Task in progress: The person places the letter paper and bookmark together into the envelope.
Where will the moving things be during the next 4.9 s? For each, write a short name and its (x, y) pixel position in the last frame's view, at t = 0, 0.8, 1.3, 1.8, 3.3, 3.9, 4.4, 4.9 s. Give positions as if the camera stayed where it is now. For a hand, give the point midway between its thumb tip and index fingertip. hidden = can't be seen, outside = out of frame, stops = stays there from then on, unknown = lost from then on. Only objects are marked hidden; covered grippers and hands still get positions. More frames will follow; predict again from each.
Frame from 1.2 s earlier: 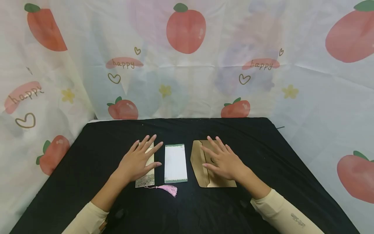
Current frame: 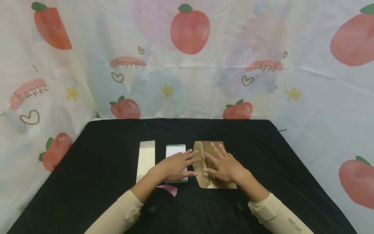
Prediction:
left hand: (205, 166) (208, 175) unknown

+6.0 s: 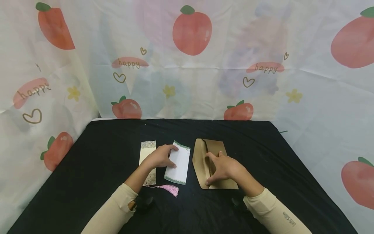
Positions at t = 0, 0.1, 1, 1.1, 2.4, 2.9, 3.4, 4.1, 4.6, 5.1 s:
white letter paper with green borders: (178, 163) (178, 164) (178, 162) (178, 162) (180, 154) (183, 155) (186, 154) (190, 156) (192, 159) (194, 161)
left hand: (183, 159) (184, 159) (184, 157) (185, 157) (186, 149) (189, 149) (190, 149) (193, 152) (194, 154) (196, 156)

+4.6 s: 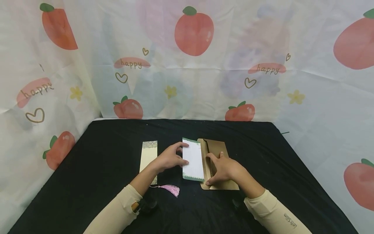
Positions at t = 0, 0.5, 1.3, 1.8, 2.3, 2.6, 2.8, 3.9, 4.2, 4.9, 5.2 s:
white letter paper with green borders: (193, 159) (195, 161) (194, 159) (197, 161) (199, 163) (201, 163) (201, 163) (204, 163) stops
left hand: (195, 154) (197, 156) (196, 154) (198, 154) (201, 156) (202, 156) (204, 157) (208, 156) stops

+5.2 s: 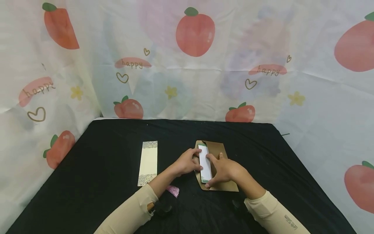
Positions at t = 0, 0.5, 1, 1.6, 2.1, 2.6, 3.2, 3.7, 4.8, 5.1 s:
left hand: (208, 159) (212, 163) (213, 163) (214, 162) (214, 162) (215, 162) (211, 160) (198, 160) (152, 157) (146, 158)

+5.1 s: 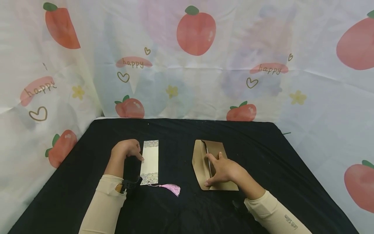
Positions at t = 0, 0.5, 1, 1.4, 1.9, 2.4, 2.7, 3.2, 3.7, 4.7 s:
cream bookmark with pink tassel: (150, 162) (150, 162) (151, 162) (152, 162) (153, 159) (154, 159) (159, 153) (166, 148) (176, 148) (184, 155)
left hand: (147, 157) (146, 158) (156, 146) (161, 152) (163, 151) (165, 154) (168, 149) (174, 143) (181, 143) (191, 149)

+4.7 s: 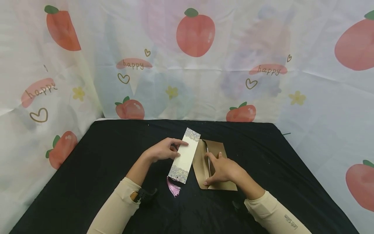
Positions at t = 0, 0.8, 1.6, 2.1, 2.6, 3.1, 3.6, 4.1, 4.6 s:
cream bookmark with pink tassel: (184, 155) (187, 157) (188, 161) (191, 159) (193, 159) (195, 161) (197, 161) (198, 160) (200, 160)
left hand: (191, 150) (193, 152) (194, 158) (195, 156) (198, 157) (200, 159) (200, 160) (202, 159) (204, 159)

